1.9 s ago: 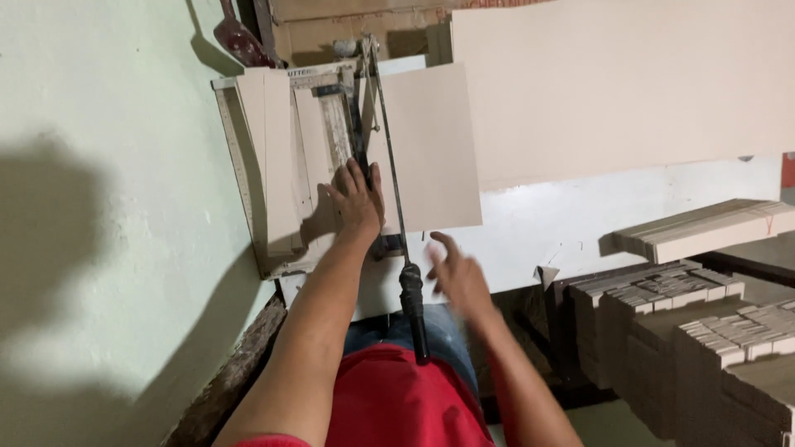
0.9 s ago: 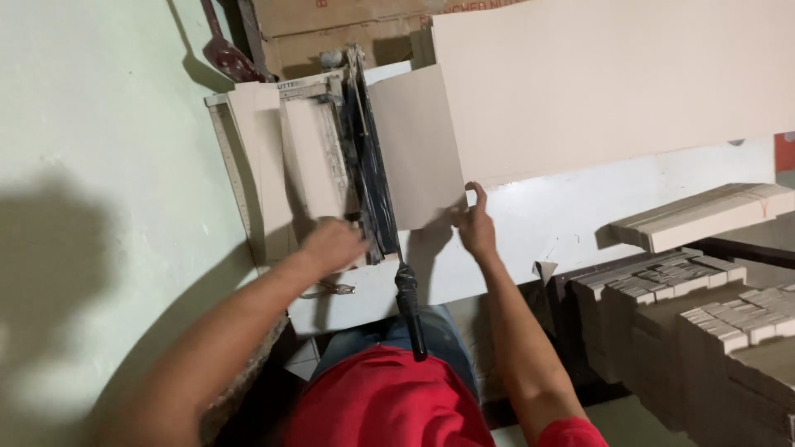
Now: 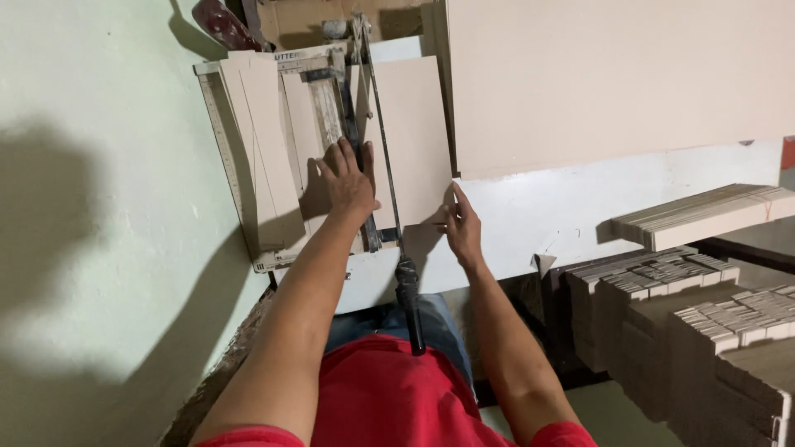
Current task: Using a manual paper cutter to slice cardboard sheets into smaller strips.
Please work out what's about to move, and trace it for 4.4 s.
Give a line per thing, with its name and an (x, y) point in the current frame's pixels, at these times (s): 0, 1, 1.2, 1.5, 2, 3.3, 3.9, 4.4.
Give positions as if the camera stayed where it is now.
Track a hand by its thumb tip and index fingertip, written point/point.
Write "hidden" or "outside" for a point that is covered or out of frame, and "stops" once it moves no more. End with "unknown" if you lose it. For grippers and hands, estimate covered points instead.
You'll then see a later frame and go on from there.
short cardboard sheet: (404, 143) (415, 147) (410, 145) (420, 141) (395, 148) (407, 149) (397, 156) (386, 144)
narrow cardboard strip: hidden (373, 155) (319, 152) (272, 137) hidden hidden hidden hidden
narrow cardboard strip: hidden hidden hidden hidden hidden (314, 157) (268, 144) hidden
left hand: (377, 203)/(359, 160) (384, 200)/(388, 199) (363, 240)/(363, 241) (309, 227)/(300, 223) (381, 210)/(368, 153) (356, 234)/(357, 239) (350, 204)/(353, 184) (375, 208)/(362, 153)
right hand: (450, 210)/(457, 184) (425, 213)/(432, 215) (425, 209)/(457, 182) (453, 192)/(455, 178) (425, 193)/(430, 178) (411, 213)/(441, 181) (414, 201)/(418, 186) (414, 206)/(418, 186)

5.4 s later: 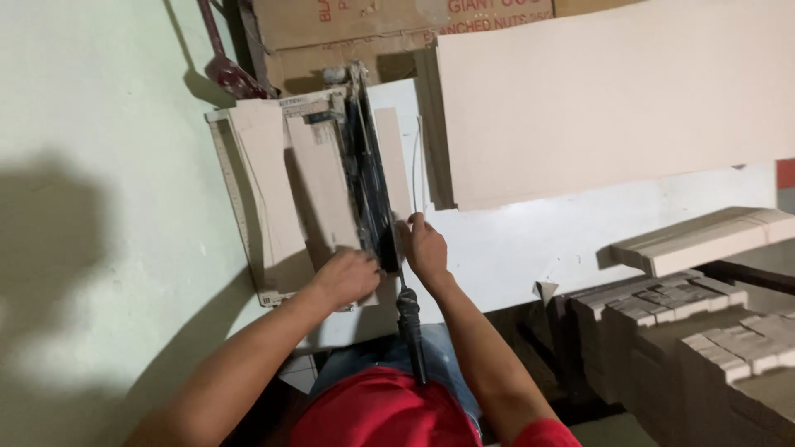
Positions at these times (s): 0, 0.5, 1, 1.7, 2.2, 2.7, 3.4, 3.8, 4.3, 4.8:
short cardboard sheet: (391, 176) (393, 186) (374, 183) (373, 189) (377, 195) (310, 180) hidden hidden hidden hidden
narrow cardboard strip: (332, 205) (275, 182) hidden hidden hidden hidden hidden hidden hidden hidden
left hand: (364, 269)/(363, 280) (303, 249)/(300, 257) (349, 246)/(348, 242) (375, 248)/(365, 188) (380, 245)/(376, 197) (358, 267)/(355, 269) (290, 214)/(239, 196) (292, 258)/(251, 235) (313, 255)/(251, 239) (482, 193)/(449, 174)
right hand: (402, 228)/(413, 226) (405, 224)/(415, 215) (392, 225)/(392, 212) (379, 339)/(416, 278) (392, 339)/(420, 286) (459, 333)/(469, 302) (530, 396)/(540, 388) (488, 433)/(496, 420) (533, 363)/(544, 351) (590, 355)/(592, 346)

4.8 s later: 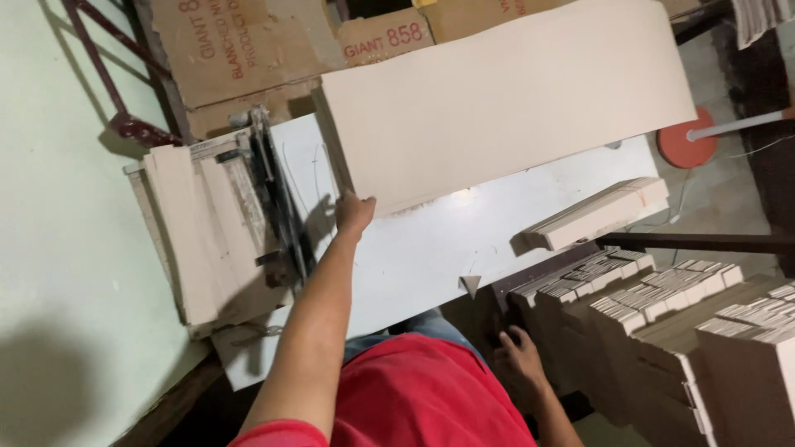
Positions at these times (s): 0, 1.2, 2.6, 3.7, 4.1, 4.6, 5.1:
long cardboard sheet: (509, 102) (504, 123) (504, 123) (471, 167) (452, 152) (436, 149) (433, 145)
left hand: (370, 197)/(344, 186) (252, 317)/(255, 310) (244, 364)/(245, 358) (263, 353)/(260, 348) (277, 295)/(278, 291) (268, 242)/(255, 218) (282, 249)/(263, 202)
right hand: (501, 332)/(507, 326) (406, 318)/(417, 311) (332, 256)/(333, 252) (357, 261)/(365, 268) (338, 252)/(340, 262) (341, 250)/(343, 257) (336, 253)/(341, 269)

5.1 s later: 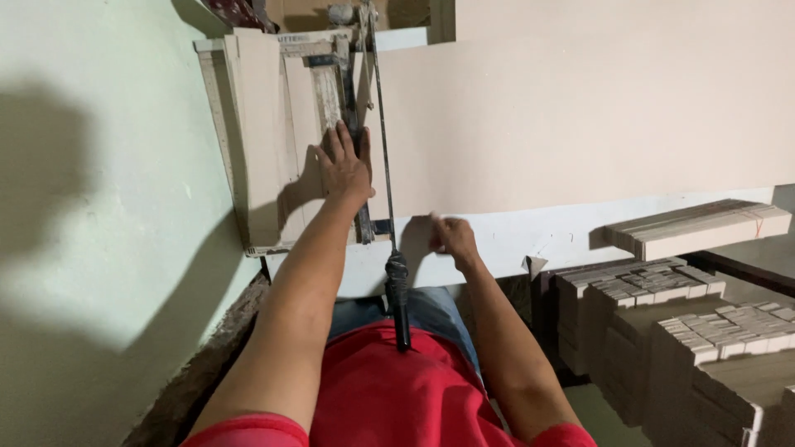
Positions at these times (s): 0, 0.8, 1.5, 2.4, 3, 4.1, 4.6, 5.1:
long cardboard sheet: (581, 122) (581, 122) (581, 122) (581, 122) (581, 122) (594, 129) stops
narrow cardboard strip: hidden (372, 137) (372, 137) (304, 135) hidden hidden hidden hidden
left hand: (371, 192)/(362, 134) (371, 193)/(365, 129) (371, 195)/(375, 148) (324, 193)/(328, 185) (280, 111)/(230, 95) (379, 196)/(367, 142) (372, 200)/(362, 144) (377, 191)/(369, 139)
right hand: (432, 213)/(429, 229) (393, 279)/(407, 245) (375, 299)/(406, 250) (468, 233)/(472, 234) (474, 244)/(480, 243) (474, 212)/(474, 211) (368, 302)/(399, 250) (381, 294)/(411, 249)

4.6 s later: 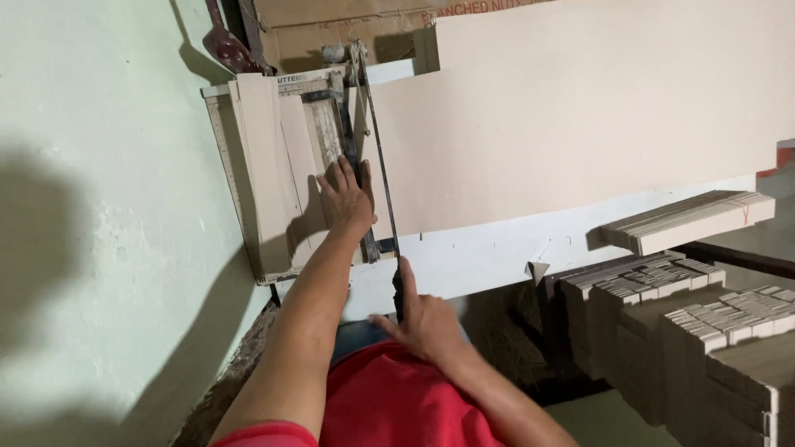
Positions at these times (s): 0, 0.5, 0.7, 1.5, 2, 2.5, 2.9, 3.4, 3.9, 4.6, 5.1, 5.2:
narrow cardboard strip: hidden (369, 159) (370, 180) hidden hidden hidden hidden hidden hidden hidden hidden hidden
narrow cardboard strip: hidden hidden hidden hidden hidden (369, 160) (372, 165) (302, 163) (298, 164) (306, 180) stops
left hand: (374, 218)/(362, 166) (379, 209)/(367, 162) (391, 221)/(385, 214) (344, 206)/(342, 192) (379, 219)/(364, 168) (377, 219)/(366, 167) (390, 204)/(385, 194) (332, 222)/(330, 221) (325, 193)/(322, 172) (285, 175)/(242, 163) (283, 178)/(239, 171) (284, 176)/(234, 165)
right hand: (380, 313)/(405, 261) (391, 305)/(415, 261) (417, 279)/(418, 257) (470, 232)/(473, 236) (456, 223)/(454, 231) (403, 295)/(408, 255) (392, 304)/(415, 259) (409, 293)/(415, 268) (425, 284)/(434, 266) (453, 268)/(462, 261) (463, 260)/(473, 257) (474, 245)/(486, 242)

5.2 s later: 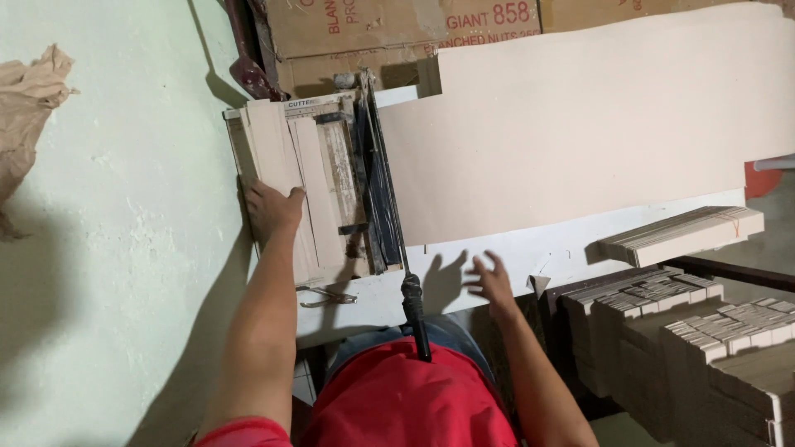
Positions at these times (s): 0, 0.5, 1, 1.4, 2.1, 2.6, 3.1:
narrow cardboard strip: hidden hidden hidden hidden (377, 174) (377, 174) (330, 188)
left hand: (298, 189)/(252, 178) (347, 202)/(316, 174) (382, 221)/(370, 183) (384, 233)/(368, 193) (382, 236)/(373, 185) (384, 233)/(379, 186) (362, 250)/(361, 256)
right hand: (476, 255)/(488, 254) (501, 228)/(505, 239) (470, 235)/(468, 237) (452, 242)/(451, 254) (406, 303)/(416, 267) (399, 313)/(419, 271) (476, 244)/(478, 247)

